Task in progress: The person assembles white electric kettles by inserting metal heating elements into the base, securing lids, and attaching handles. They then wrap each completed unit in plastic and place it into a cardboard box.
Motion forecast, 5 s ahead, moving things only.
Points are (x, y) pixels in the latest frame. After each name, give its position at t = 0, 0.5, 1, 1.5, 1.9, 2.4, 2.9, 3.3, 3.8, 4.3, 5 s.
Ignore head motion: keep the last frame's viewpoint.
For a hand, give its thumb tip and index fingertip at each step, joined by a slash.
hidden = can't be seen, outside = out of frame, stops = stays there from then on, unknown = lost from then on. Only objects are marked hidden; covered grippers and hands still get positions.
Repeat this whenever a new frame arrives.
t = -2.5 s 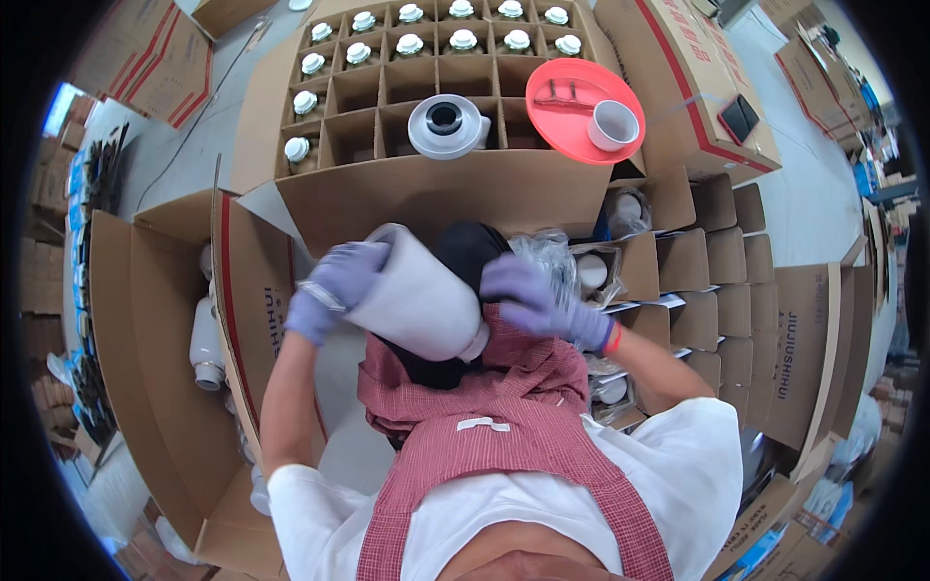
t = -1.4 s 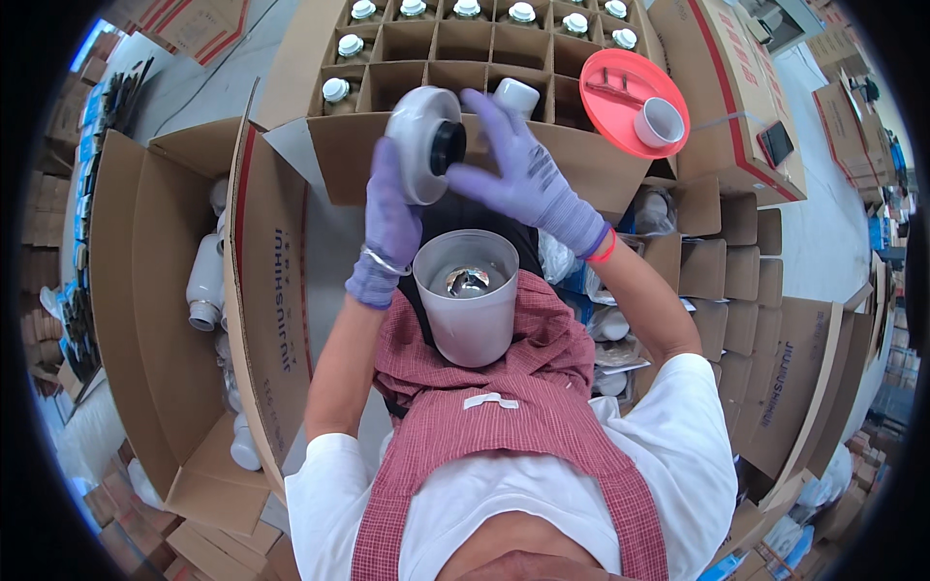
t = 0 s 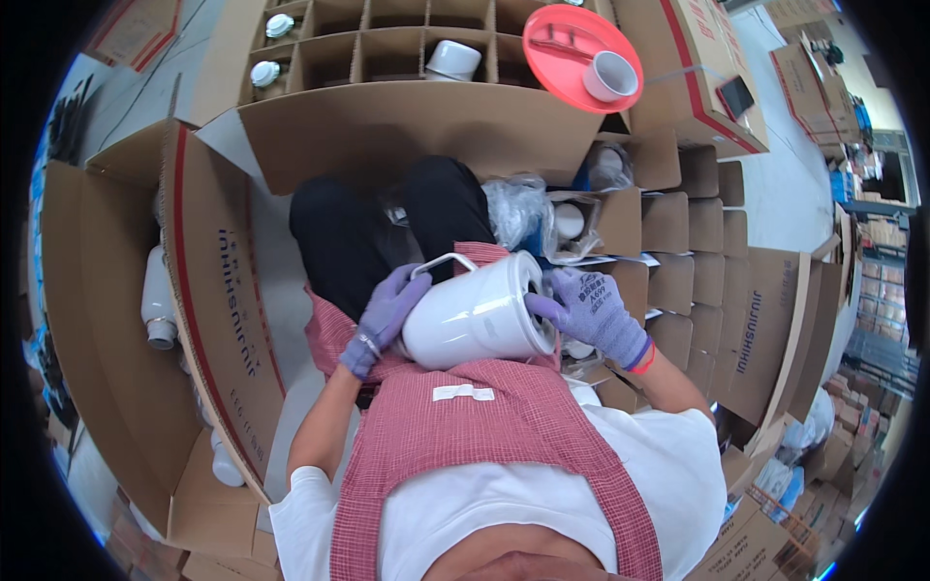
white flask body with handle: (472, 312) (475, 266) (478, 238) (468, 246) (456, 229) (442, 172) (401, 50) (406, 80) (347, 92) (438, 290) (427, 268)
round white base with black plug: (535, 304) (550, 255) (554, 230) (547, 214) (534, 201) (489, 125) outside (333, 37) (273, 65) (464, 240) (433, 212)
white cup-shaped cap: (610, 77) (610, 77) (610, 77) (610, 77) (610, 77) (610, 77) (541, 98) (518, 161) (463, 140) (442, 235) (424, 336)
clear plastic bag: hidden hidden hidden hidden hidden hidden hidden hidden hidden (179, 410) (211, 384)
left hand: (421, 276)/(421, 270) (415, 257)/(433, 239) (427, 222)/(448, 201) (407, 215)/(431, 195) (391, 190)/(415, 185) (351, 169)/(363, 150) (368, 110)/(403, 87) (392, 145)/(435, 119) (359, 156)/(381, 126) (402, 333)/(396, 301) (213, 351)/(203, 363)
right hand: (527, 311)/(535, 268) (523, 231)/(514, 186) (541, 202)/(520, 175) (542, 205)/(539, 143) (521, 213)/(512, 134) (536, 117)/(551, 73) (560, 132)/(564, 107) (502, 169)/(549, 131) (465, 173)/(487, 115) (453, 156)/(427, 147) (389, 137)/(379, 135)

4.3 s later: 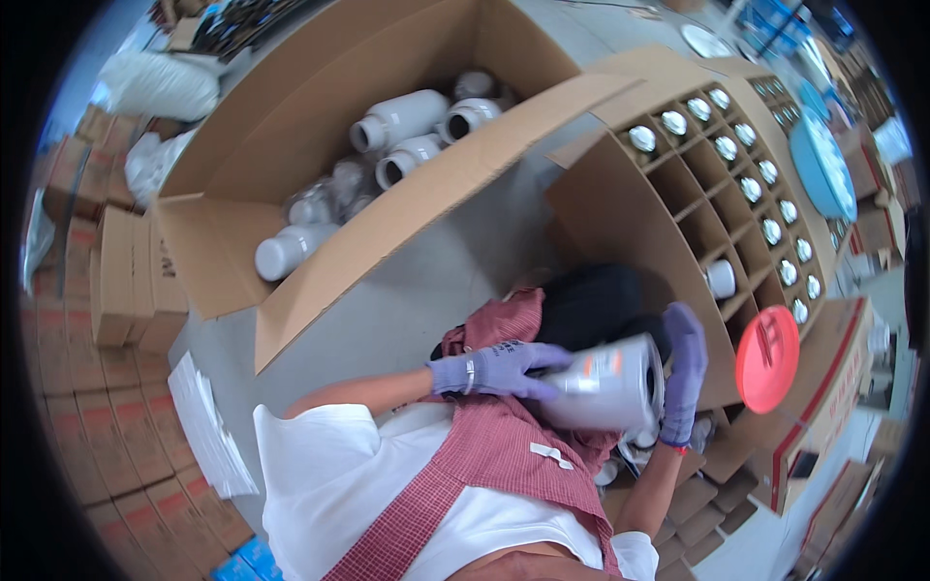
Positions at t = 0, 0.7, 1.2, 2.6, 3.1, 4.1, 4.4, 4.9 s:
white flask body with handle: (596, 388) (602, 369) (600, 378) (600, 378) (571, 368) (688, 563) (685, 525) hidden
round white base with black plug: (652, 385) (651, 351) (651, 361) (651, 361) (614, 372) hidden hidden hidden
white cup-shaped cap: (634, 367) (538, 394) (517, 379) hidden hidden hidden hidden hidden
clear plastic bag: (337, 192) (331, 202) (408, 124) (695, 291) (652, 378) (666, 568) (665, 539) hidden
left hand: (555, 384)/(563, 361) (362, 192)/(342, 184) (419, 65)/(437, 98) (668, 234)/(681, 251) (557, 355)/(576, 304) (550, 546)/(570, 557) (601, 483)/(612, 484) (628, 364)/(650, 359)
right hand: (687, 338)/(678, 315) (672, 284)/(663, 272) (613, 225)/(608, 187) (694, 319)/(700, 319) (553, 436)/(562, 427) outside/(625, 577) (643, 576)/(652, 578) (688, 472)/(699, 466)

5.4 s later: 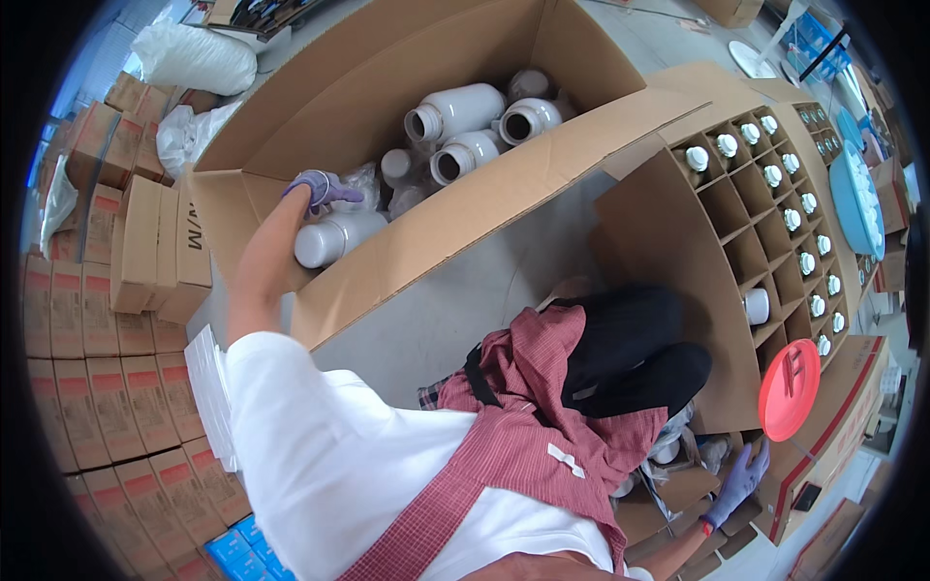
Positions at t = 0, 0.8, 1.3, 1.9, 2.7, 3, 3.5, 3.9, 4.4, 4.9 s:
white flask body with handle: (353, 231) (401, 172) (701, 282) (629, 381) (632, 376) (632, 376) (632, 376) (632, 376) (633, 387) (626, 379)
round white base with black plug: hidden hidden hidden (675, 349) (689, 362) (689, 362) (725, 289) (736, 285) (760, 260) (773, 268)
white cup-shaped cap: (317, 244) (395, 154) (727, 379) (768, 317) stops
silver glass liner with white stopper: (696, 161) (696, 161) (696, 161) (696, 161) (696, 161) (696, 161) (696, 161) (696, 161) (696, 161) (718, 157)
left hand: (358, 208)/(332, 203) (358, 158)/(388, 172) (551, 280)/(598, 299) (644, 319)/(651, 301) (629, 288)/(653, 295) (637, 289)/(652, 281) (692, 266)/(700, 272) (698, 305)/(707, 283) (649, 371)/(672, 362) (663, 159)/(668, 171)
right hand: (748, 449)/(764, 440) (560, 278)/(593, 211) (668, 378)/(748, 366) (727, 332)/(748, 322) (683, 399)/(695, 385) (673, 384)/(690, 362) (701, 338)/(755, 309) (719, 322)/(763, 284) (752, 232)/(765, 227) (711, 177)/(725, 151)

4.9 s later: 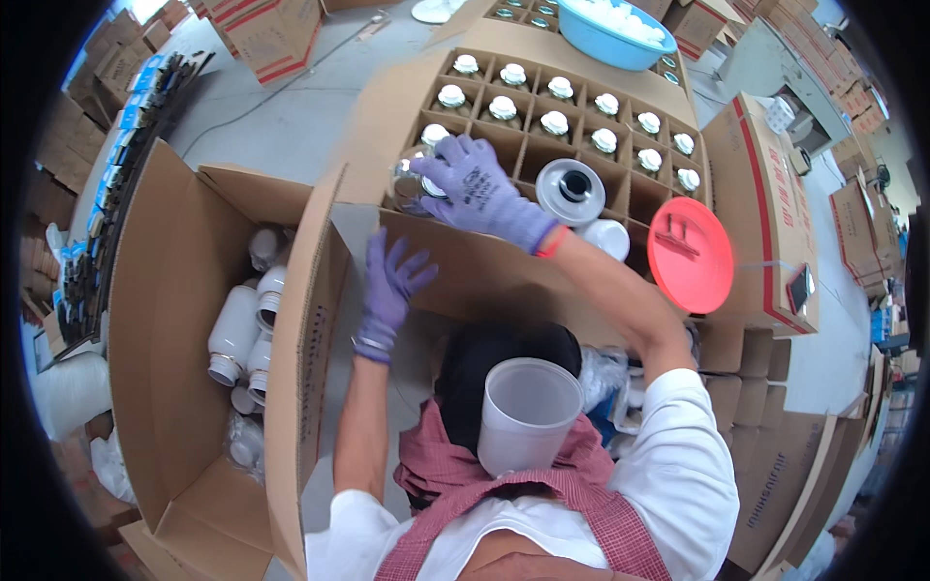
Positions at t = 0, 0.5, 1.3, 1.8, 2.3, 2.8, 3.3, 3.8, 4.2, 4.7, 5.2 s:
white flask body with handle: (526, 417) (526, 417) (483, 418) (510, 390) (534, 430) (534, 430) (527, 435) (532, 456) (576, 455) (573, 446) (583, 409)
round white base with black plug: (570, 192) (570, 192) (570, 192) (570, 192) (551, 188) (530, 353) (522, 376) (534, 407) (626, 426) (623, 428) (630, 394)
silver glass liner with white stopper: (413, 186) (503, 343) (518, 395) (530, 398) (541, 401) (541, 401) hidden hidden hidden hidden hidden
left hand: (376, 238)/(400, 227) (488, 341)/(479, 277) (483, 431)/(474, 376) (477, 376)/(489, 344) (497, 290)/(507, 274) (514, 386)/(530, 344) (501, 400)/(519, 369) (525, 432)/(536, 401) (520, 430)/(532, 429) (530, 425)/(549, 408) (556, 419)/(579, 408)
right hand: (428, 203)/(416, 169) (580, 423)/(592, 381) (526, 463)/(556, 396) (583, 413)/(590, 387) (564, 212)/(544, 181) (579, 342)/(569, 320) (564, 400)/(584, 357) (542, 390)/(527, 375) (622, 426)/(620, 391) (625, 412)/(619, 384) (634, 346)/(601, 342)

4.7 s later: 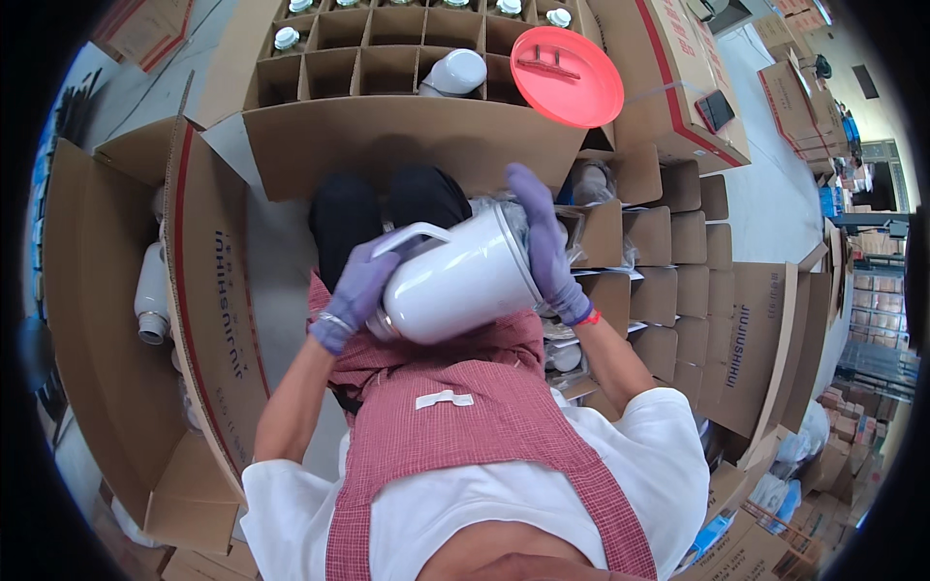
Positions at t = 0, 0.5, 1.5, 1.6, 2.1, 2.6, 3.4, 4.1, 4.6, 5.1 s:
white flask body with handle: (456, 276) (451, 227) (371, 188) (370, 182) (298, 97) (317, 93) (334, 194) (403, 261) stops
round white base with black plug: (517, 251) (527, 221) (432, 132) (430, 128) (266, 37) (256, 67) (326, 133) (399, 202) stops
white cup-shaped cap: (461, 71) (461, 71) (461, 71) (461, 71) (457, 74) (406, 133) (404, 301) (420, 342) stops
clear plastic bag: (503, 212) (503, 212) (503, 212) (503, 212) (503, 212) (503, 212) (503, 212) (477, 96) (413, 44) (393, 161)
left hand: (407, 265)/(425, 245) (412, 235)/(434, 217) (315, 187)/(330, 164) (312, 182)/(325, 160) (288, 159)/(287, 135) (312, 142)/(347, 117) (362, 279)/(343, 248) (380, 117)/(365, 71) (407, 94)/(391, 74) (337, 248)/(336, 217)
right hand: (509, 227)/(495, 199) (510, 163)/(474, 170) (427, 178)/(408, 110) (428, 207)/(393, 127) (456, 93)/(447, 52) (421, 126)/(424, 118) (470, 224)/(467, 237) (508, 31)/(497, 36) outside (467, 222)/(473, 193)

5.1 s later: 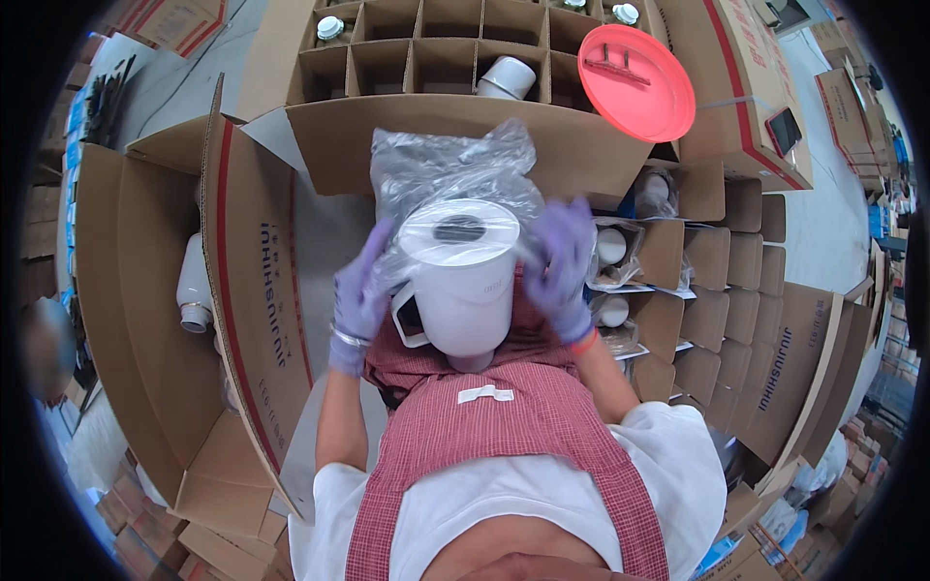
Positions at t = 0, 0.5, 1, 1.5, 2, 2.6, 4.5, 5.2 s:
white flask body with handle: (462, 288) (462, 213) (679, 411) (613, 498) (603, 492) hidden hidden hidden
white cup-shaped cap: (469, 357) (506, 314) (635, 483) (632, 505) (613, 503) hidden hidden hidden
clear plastic bag: (453, 182) (459, 192) (680, 410) (601, 515) (595, 512) hidden hidden hidden
round white base with black plug: hidden hidden hidden hidden hidden hidden (471, 278) (458, 264)
left hand: (390, 265)/(389, 228) (396, 250)/(394, 215) (544, 445)/(563, 445) (546, 468)/(565, 463) (534, 402)/(557, 392) (504, 355)/(531, 339) (335, 279)/(371, 261) (441, 321)/(445, 238)
right hand: (528, 242)/(537, 215) (497, 371)/(548, 319) (646, 506)/(647, 477) (621, 511)/(647, 507) (600, 518)/(626, 495) (594, 434)/(583, 439) (540, 270)/(536, 254) (487, 294)/(483, 218)

